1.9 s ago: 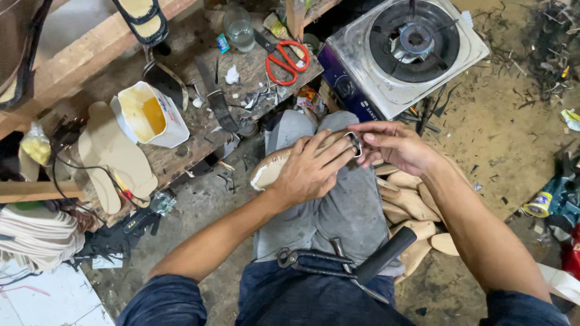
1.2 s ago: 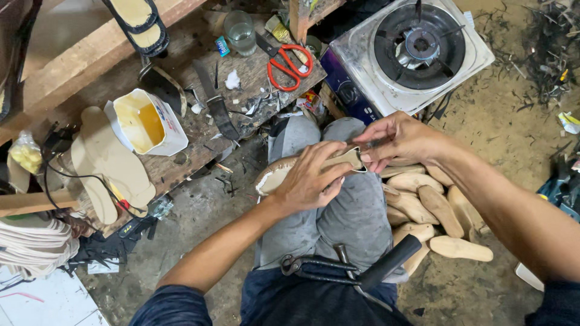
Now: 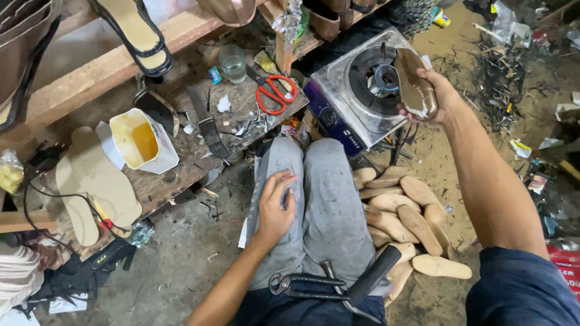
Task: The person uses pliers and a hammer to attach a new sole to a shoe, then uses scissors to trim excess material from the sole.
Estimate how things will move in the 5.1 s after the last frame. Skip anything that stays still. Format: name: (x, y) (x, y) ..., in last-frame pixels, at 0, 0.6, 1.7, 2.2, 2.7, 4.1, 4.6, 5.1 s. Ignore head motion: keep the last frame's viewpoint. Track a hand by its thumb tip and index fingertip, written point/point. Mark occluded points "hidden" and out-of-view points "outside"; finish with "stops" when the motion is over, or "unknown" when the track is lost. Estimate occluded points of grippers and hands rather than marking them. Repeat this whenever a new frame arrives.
bronze shoe on wooden last: (415, 83) (408, 67) (323, 185) (335, 185) (336, 191) (326, 191) stops
black metal pliers: (306, 286) (306, 286) (302, 271) (368, 159) (385, 178) (362, 172) (366, 171) (371, 180)
left hand: (289, 193)/(293, 179) (286, 191)/(292, 180) (343, 172)/(333, 137) (344, 167)/(342, 140) (345, 174)/(352, 152) (344, 157)/(355, 137) (345, 158)/(356, 139) (343, 159)/(352, 145)
right hand: (415, 67)/(399, 82) (395, 97)/(435, 70) (308, 275)/(308, 269) (360, 168)/(373, 154) (380, 194)/(387, 186) (370, 185)/(374, 178) (369, 179)/(369, 177) (361, 180)/(367, 188)

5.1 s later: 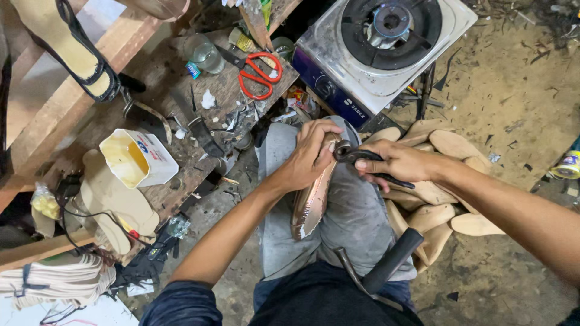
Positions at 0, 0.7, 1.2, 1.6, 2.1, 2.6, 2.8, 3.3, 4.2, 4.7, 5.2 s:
bronze shoe on wooden last: (314, 188) (313, 197) (314, 193) (308, 191) (307, 192) (304, 192) (309, 194) (306, 195) (318, 199) (412, 76) (409, 15)
black metal pliers: (370, 163) (327, 266) stops
black-handled cobbler's hammer: (384, 269) (384, 269) (417, 261) (372, 189) (418, 203) (381, 176) (409, 203) (398, 201) (363, 281) (361, 275) (361, 275)
left hand: (331, 147)/(339, 129) (334, 164)/(324, 126) (328, 184)/(336, 138) (326, 182)/(330, 140) (322, 182)/(327, 139) (321, 181)/(330, 139) (325, 183)/(330, 142) (323, 184)/(330, 141) (329, 181)/(310, 132) (297, 188)/(293, 164) (295, 194)/(301, 184)
right hand: (355, 168)/(365, 174) (363, 261)/(357, 237) (428, 281)/(419, 256) (369, 201)/(376, 182) (379, 194)/(384, 193) (369, 187)/(372, 183) (386, 201)/(392, 196) (365, 197)/(377, 184) (373, 266)/(375, 239) (411, 86)/(397, 85) (401, 63)/(430, 0)

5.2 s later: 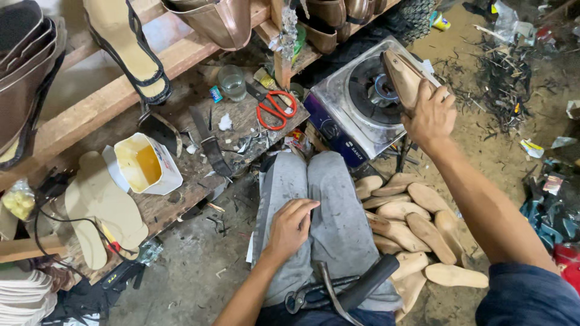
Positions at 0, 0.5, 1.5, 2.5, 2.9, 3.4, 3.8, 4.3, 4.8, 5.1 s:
bronze shoe on wooden last: (411, 83) (328, 224) (345, 191) (341, 215) (337, 209) (335, 216) (328, 216) (320, 213) (312, 208) (307, 209)
black metal pliers: (319, 294) (319, 294) (299, 299) (342, 218) (321, 211) (319, 219) (314, 221) (308, 225) (299, 226) (293, 226)
left hand: (308, 214)/(316, 204) (317, 198)/(294, 157) (344, 199)/(323, 141) (329, 213)/(343, 193) (320, 218)/(330, 190) (316, 224)/(324, 198) (309, 226)/(315, 199) (297, 229)/(306, 197) (290, 229)/(297, 197) (287, 226)/(291, 197)
right hand: (401, 118)/(428, 76) (362, 232)/(320, 251) (311, 323)/(306, 305) (356, 263)/(348, 241) (350, 246)/(351, 237) (334, 253)/(340, 244) (342, 257)/(337, 245) (318, 259)/(322, 250) (307, 256)/(312, 247) (304, 253)/(310, 244)

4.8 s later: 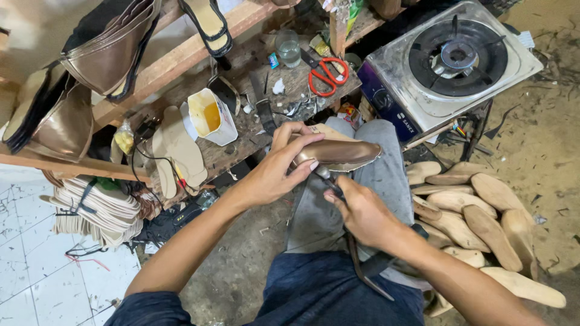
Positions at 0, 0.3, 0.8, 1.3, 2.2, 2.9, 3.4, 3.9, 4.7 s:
bronze shoe on wooden last: (335, 150) (331, 151) (330, 157) (357, 145) (351, 133) (354, 134) (355, 138) (355, 140) (355, 145)
black metal pliers: (333, 186) (327, 186) (329, 239) stops
black-handled cobbler's hammer: (377, 263) (377, 263) (373, 262) (413, 231) (337, 147) (341, 150) (341, 148) (355, 191) (356, 168)
left hand: (313, 168)/(322, 137) (311, 165)/(318, 137) (295, 148)/(296, 128) (337, 158)/(317, 123) (329, 151)/(309, 122) (330, 152)/(311, 123) (332, 153)/(312, 125) (328, 154)/(312, 123) (332, 163)/(320, 133)
right hand: (326, 195)/(333, 189) (325, 195)/(332, 188) (396, 257)/(376, 232) (392, 243)/(395, 231) (337, 163)/(344, 160) (337, 163)/(342, 153) (340, 163)/(346, 161) (346, 198)/(352, 191) (356, 186)/(363, 177)

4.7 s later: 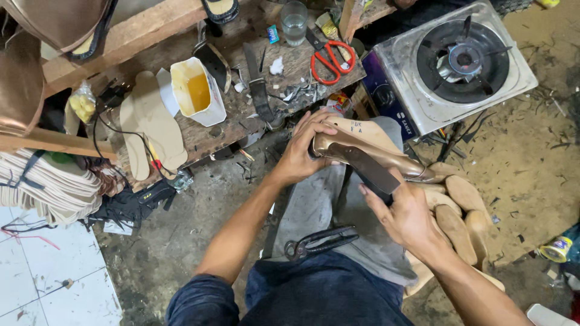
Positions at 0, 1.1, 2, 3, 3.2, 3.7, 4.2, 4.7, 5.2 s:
bronze shoe on wooden last: (370, 149) (374, 144) (377, 179) (326, 143) (313, 159) (314, 160) (343, 159) (351, 152) (320, 120)
black metal pliers: (320, 242) (320, 242) (320, 242) (320, 242) (320, 242) (320, 242) (320, 242) (307, 237) (341, 205)
black-handled cobbler's hammer: (373, 177) (457, 241) (461, 236) (516, 201) (554, 263) (388, 201) (384, 280) (393, 265) (393, 265)
left hand: (340, 165)/(333, 132) (371, 183)/(396, 136) (379, 212)/(385, 144) (276, 155)/(283, 124) (257, 134)/(271, 130) (270, 137)/(283, 145) (291, 140)/(288, 128) (383, 167)/(386, 136) (325, 117)/(316, 97)
right hand: (366, 194)/(374, 184) (439, 250)/(441, 237) (441, 242)/(452, 226) (475, 224)/(466, 218) outside/(538, 236) (361, 205)/(358, 208) (398, 268)/(399, 255) (318, 257)/(317, 243) (343, 206)/(336, 200)

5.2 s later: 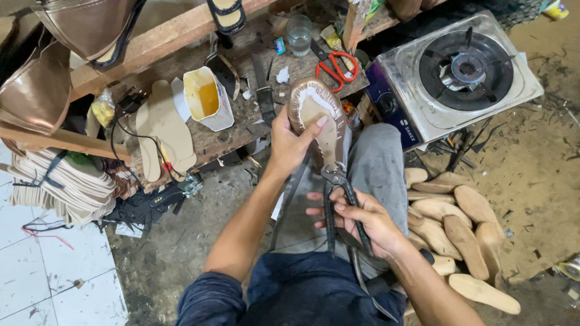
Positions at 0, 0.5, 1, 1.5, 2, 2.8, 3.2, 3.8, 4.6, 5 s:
bronze shoe on wooden last: (319, 122) (313, 120) (275, 117) (290, 121) (328, 157) (333, 180) (333, 179) (342, 170) (320, 216) (317, 214)
black metal pliers: (341, 206) (330, 182) (383, 89) (404, 67) (408, 80) stops
black-handled cobbler's hammer: (384, 281) (384, 281) (384, 281) (384, 281) (384, 281) (384, 281) (384, 281) (384, 281) (375, 206) (349, 194)
left hand: (323, 119)/(315, 101) (319, 122)/(307, 101) (272, 105)/(258, 94) (296, 123)/(281, 106) (283, 118)/(314, 105) (299, 117)/(347, 125) (303, 117)/(347, 129) (317, 117)/(342, 98) (315, 156)/(335, 165) (313, 156)/(331, 166)
right hand: (340, 205)/(333, 199) (330, 177)/(328, 183) (379, 103)/(387, 98) (394, 78)/(408, 70) (375, 189)/(331, 176) (329, 230)/(356, 194) (329, 228)/(355, 193) (332, 230)/(368, 190) (368, 224)/(374, 221) (339, 204)/(346, 193)

